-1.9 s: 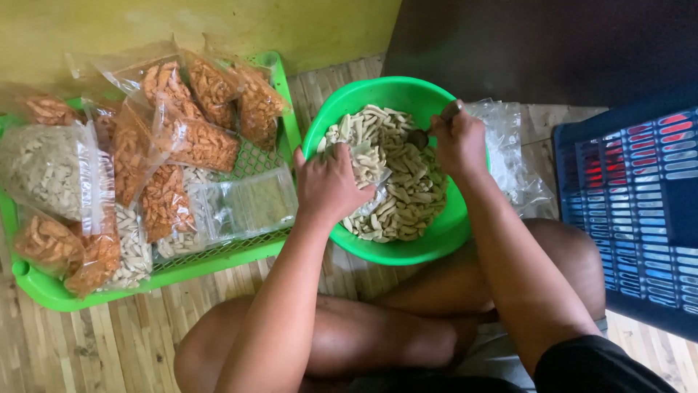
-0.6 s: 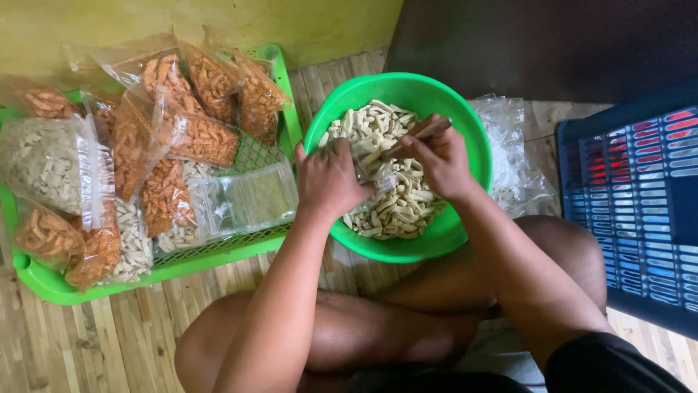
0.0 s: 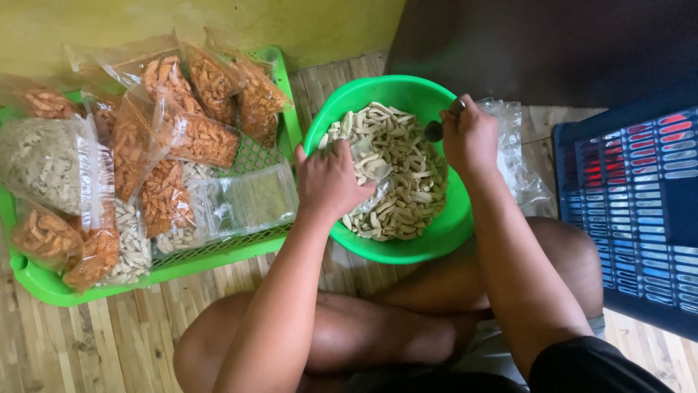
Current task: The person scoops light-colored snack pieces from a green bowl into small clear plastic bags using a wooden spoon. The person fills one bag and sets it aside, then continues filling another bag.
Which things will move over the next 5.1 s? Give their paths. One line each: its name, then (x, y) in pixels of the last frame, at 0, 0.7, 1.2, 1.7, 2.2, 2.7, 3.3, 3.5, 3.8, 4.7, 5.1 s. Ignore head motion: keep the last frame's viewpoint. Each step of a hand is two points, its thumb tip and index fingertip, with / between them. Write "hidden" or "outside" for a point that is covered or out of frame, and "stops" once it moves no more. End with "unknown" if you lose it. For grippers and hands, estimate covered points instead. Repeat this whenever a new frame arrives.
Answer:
metal spoon: (446, 119) (430, 122) (404, 150) (437, 126) (430, 126) (416, 136) (435, 132) (433, 131) (434, 130) (439, 119) (428, 128)
right hand: (446, 114)/(455, 115) (438, 111)/(445, 116) (395, 147)/(401, 152) (434, 125)/(445, 128) (437, 114)/(443, 117) (413, 131)/(422, 129) (433, 130)/(441, 135) (430, 127)/(433, 133) (444, 118)/(451, 119) (440, 113)/(449, 118) (421, 127)/(425, 130)

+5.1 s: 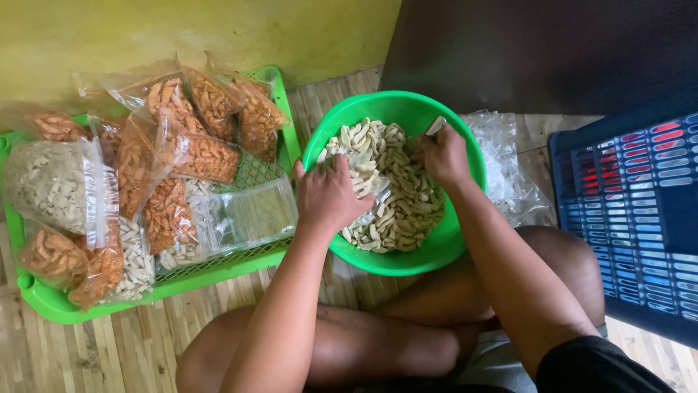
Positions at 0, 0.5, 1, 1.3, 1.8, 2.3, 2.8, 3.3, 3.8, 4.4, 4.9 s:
metal spoon: (423, 140) (426, 137) (422, 137) (436, 134) (433, 137) (430, 137) (429, 132) (434, 136) (434, 140) (429, 136) (437, 135)
right hand: (416, 139)/(420, 142) (432, 128)/(437, 128) (424, 131)/(421, 140) (433, 131)/(445, 134) (430, 134)/(440, 138) (424, 134)/(426, 134) (438, 122)/(443, 120) (435, 128)/(438, 135) (429, 138)/(433, 134) (434, 125)/(440, 127) (437, 127)/(443, 135)

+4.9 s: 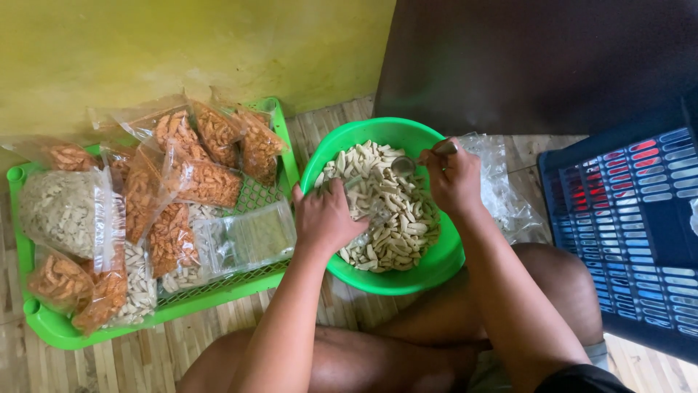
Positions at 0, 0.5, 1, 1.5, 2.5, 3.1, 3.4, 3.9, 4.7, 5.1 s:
metal spoon: (425, 157) (422, 162) (421, 160) (405, 170) (426, 162) (418, 163) (419, 159) (420, 159) (421, 163) (390, 182)
right hand: (426, 150)/(432, 157) (418, 161)/(424, 166) (419, 155)/(423, 155) (392, 167)/(394, 175) (424, 153)/(431, 159) (418, 156)/(422, 155) (425, 149)/(431, 151) (417, 155)/(426, 160) (424, 153)/(429, 156) (388, 174)/(395, 180)

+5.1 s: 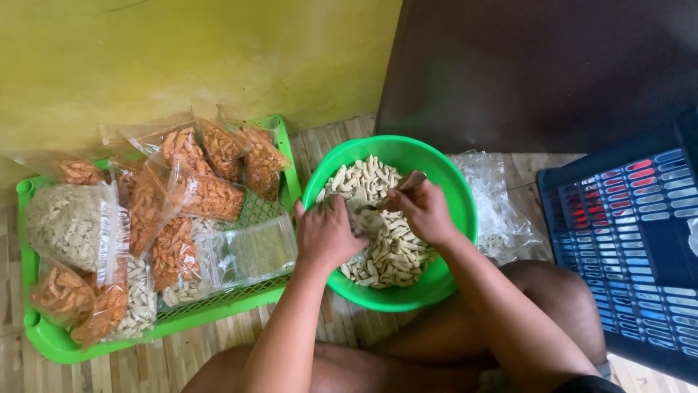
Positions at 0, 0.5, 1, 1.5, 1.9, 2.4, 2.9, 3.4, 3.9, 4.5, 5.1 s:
metal spoon: (390, 198) (430, 183) (421, 186) (416, 180) (430, 175) (427, 181) (423, 179) (394, 203) (429, 185) (422, 185) (415, 189)
right hand: (388, 189)/(396, 195) (427, 178)/(435, 178) (416, 180)/(419, 184) (426, 173)/(429, 176) (430, 171)/(424, 177) (423, 179)/(432, 182) (433, 168)/(438, 170) (390, 196)/(396, 198) (427, 182)/(435, 184) (427, 176)/(432, 178) (414, 182)/(417, 185)

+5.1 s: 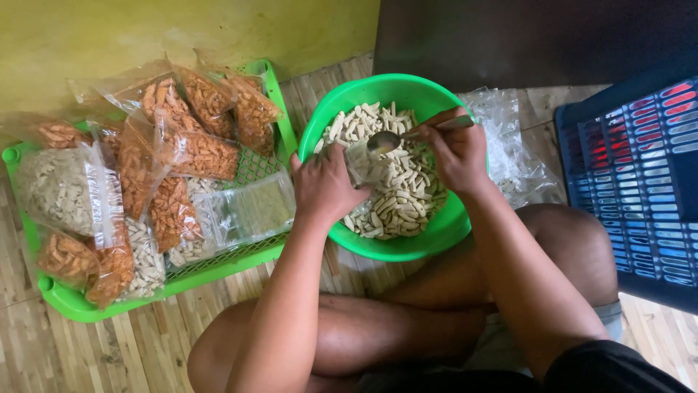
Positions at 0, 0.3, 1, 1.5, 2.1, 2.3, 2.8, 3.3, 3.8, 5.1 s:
metal spoon: (420, 132) (435, 130) (428, 129) (433, 123) (450, 141) (474, 146) (438, 160) (429, 168) (443, 183) (438, 163)
small clear plastic bag: (364, 166) (364, 166) (364, 168) (364, 167) (373, 164) (374, 162) (377, 176) (381, 176) (384, 180) (386, 170)
left hand: (370, 188)/(341, 155) (371, 186)/(342, 156) (370, 188)/(341, 158) (373, 185)/(342, 159) (391, 182)/(351, 143) (395, 183)/(349, 147) (403, 197)/(348, 168) (404, 210)/(348, 172) (402, 210)/(343, 177) (403, 199)/(357, 172)
right hand: (418, 125)/(423, 127) (432, 127)/(443, 127) (433, 118)/(441, 120) (444, 111)/(451, 113) (456, 133)/(459, 136) (498, 137)/(495, 135) (423, 168)/(427, 156) (419, 182)/(415, 175) (433, 181)/(436, 190) (419, 169)/(425, 173)

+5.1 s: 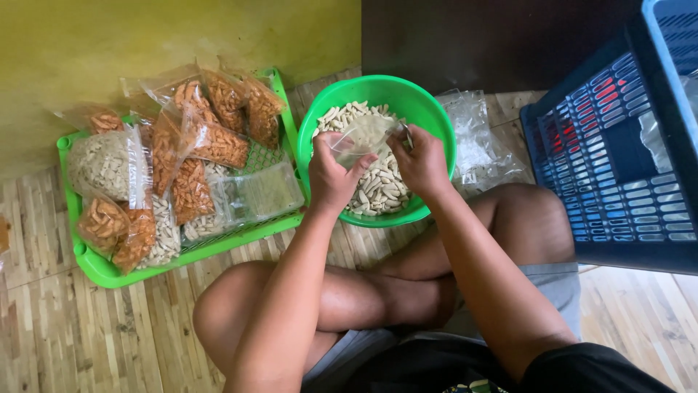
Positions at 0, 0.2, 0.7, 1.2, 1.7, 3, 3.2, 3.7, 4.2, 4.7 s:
metal spoon: (406, 135) (405, 134) (411, 134) (398, 140) (394, 137) (420, 129) (417, 126) (406, 130) (406, 125) (449, 93)
small clear plastic bag: (363, 139) (363, 138) (362, 136) (362, 140) (357, 136) (358, 134) (359, 135) (349, 142) (351, 143) (360, 134)
left hand: (375, 157)/(339, 138) (379, 157)/(345, 137) (362, 150)/(320, 129) (385, 162)/(323, 119) (383, 164)/(323, 120) (362, 157)/(335, 112) (364, 160)/(335, 117) (355, 168)/(326, 124) (364, 169)/(326, 122) (368, 166)/(336, 121)
right hand: (391, 141)/(397, 144) (389, 145)/(393, 143) (393, 138)/(400, 140) (385, 145)/(391, 148) (385, 142)/(389, 144) (424, 121)/(423, 126) (415, 121)/(418, 126) (404, 122)/(405, 127) (413, 114)/(410, 122) (472, 78)/(471, 85)

